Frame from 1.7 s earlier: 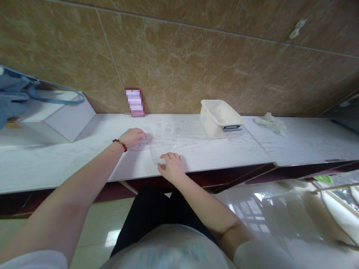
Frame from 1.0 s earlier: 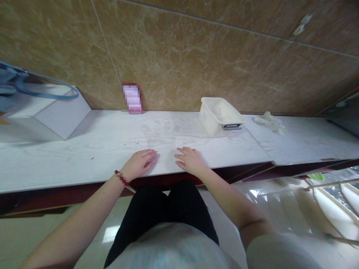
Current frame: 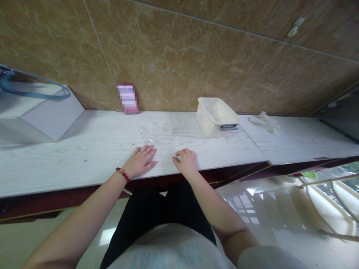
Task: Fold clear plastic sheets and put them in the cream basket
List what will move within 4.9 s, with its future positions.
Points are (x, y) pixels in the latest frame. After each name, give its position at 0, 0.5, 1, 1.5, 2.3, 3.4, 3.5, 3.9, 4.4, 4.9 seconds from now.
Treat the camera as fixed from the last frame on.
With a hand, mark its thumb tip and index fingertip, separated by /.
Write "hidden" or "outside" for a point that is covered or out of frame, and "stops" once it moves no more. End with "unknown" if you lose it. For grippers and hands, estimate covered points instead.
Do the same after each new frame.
clear plastic glove-shaped sheet: (162, 143) (161, 143) (163, 141) (163, 141) (161, 141) (157, 138) (156, 138) (153, 143) stops
left hand: (156, 162)/(156, 150) (156, 163)/(156, 149) (176, 163)/(177, 161) (175, 159)/(180, 157) (171, 157)/(174, 157) (162, 153)/(167, 151) (159, 153)/(164, 151) (148, 160)/(155, 154) (150, 161)/(154, 157) (151, 162)/(153, 158)
right hand: (174, 158)/(176, 156) (174, 152)/(174, 150) (177, 129)/(180, 128) (177, 129)/(176, 129) (175, 132)/(178, 130) (168, 122)/(166, 121) (165, 121)/(164, 121) (154, 124)/(150, 123) (146, 128)/(144, 128) (147, 130)/(145, 130)

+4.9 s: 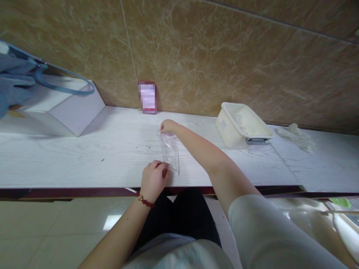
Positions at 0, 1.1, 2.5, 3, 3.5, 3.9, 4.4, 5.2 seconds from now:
left hand: (167, 169)/(169, 165) (166, 177)/(167, 173) (166, 180)/(169, 176) (162, 174)/(165, 169) (159, 172)/(163, 166) (166, 150)/(165, 140) stops
right hand: (164, 132)/(162, 132) (163, 133)/(161, 133) (171, 141)/(169, 138) (177, 165)/(176, 158) (176, 178)/(175, 167) (181, 147)/(182, 139) (180, 137)/(175, 132) (169, 134)/(169, 126)

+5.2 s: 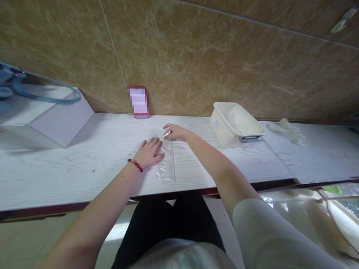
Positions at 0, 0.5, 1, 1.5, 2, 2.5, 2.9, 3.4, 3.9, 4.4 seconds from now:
clear plastic glove-shaped sheet: (165, 155) (166, 155) (166, 156) (164, 155) (165, 156) (166, 157) (167, 160) (170, 175) (169, 176) (172, 156)
right hand: (163, 138)/(163, 130) (169, 134)/(166, 130) (164, 138)/(162, 133) (168, 164)/(164, 158) (179, 178)/(173, 174) (175, 182)/(170, 179) (177, 188)/(172, 185) (180, 193)/(174, 182) (178, 184)/(172, 181) (176, 159)/(177, 162)

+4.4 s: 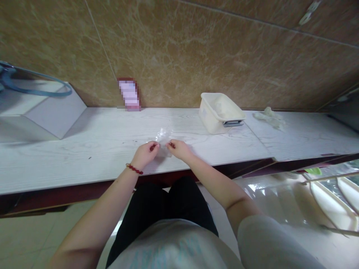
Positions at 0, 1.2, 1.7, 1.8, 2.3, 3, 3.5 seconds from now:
clear plastic glove-shaped sheet: (162, 142) (159, 147) (160, 145) (160, 145) (158, 145) (158, 145) (157, 152)
left hand: (159, 146)/(159, 148) (148, 152)/(151, 146) (149, 151)/(152, 145) (149, 151)/(152, 145) (147, 152)/(149, 145) (154, 158)/(156, 154) (158, 155)/(158, 150)
right hand: (166, 145)/(167, 148) (163, 149)/(163, 149) (166, 145)/(167, 144) (166, 145)/(167, 141) (160, 151)/(161, 143) (160, 157)/(155, 151) (164, 152)/(157, 150)

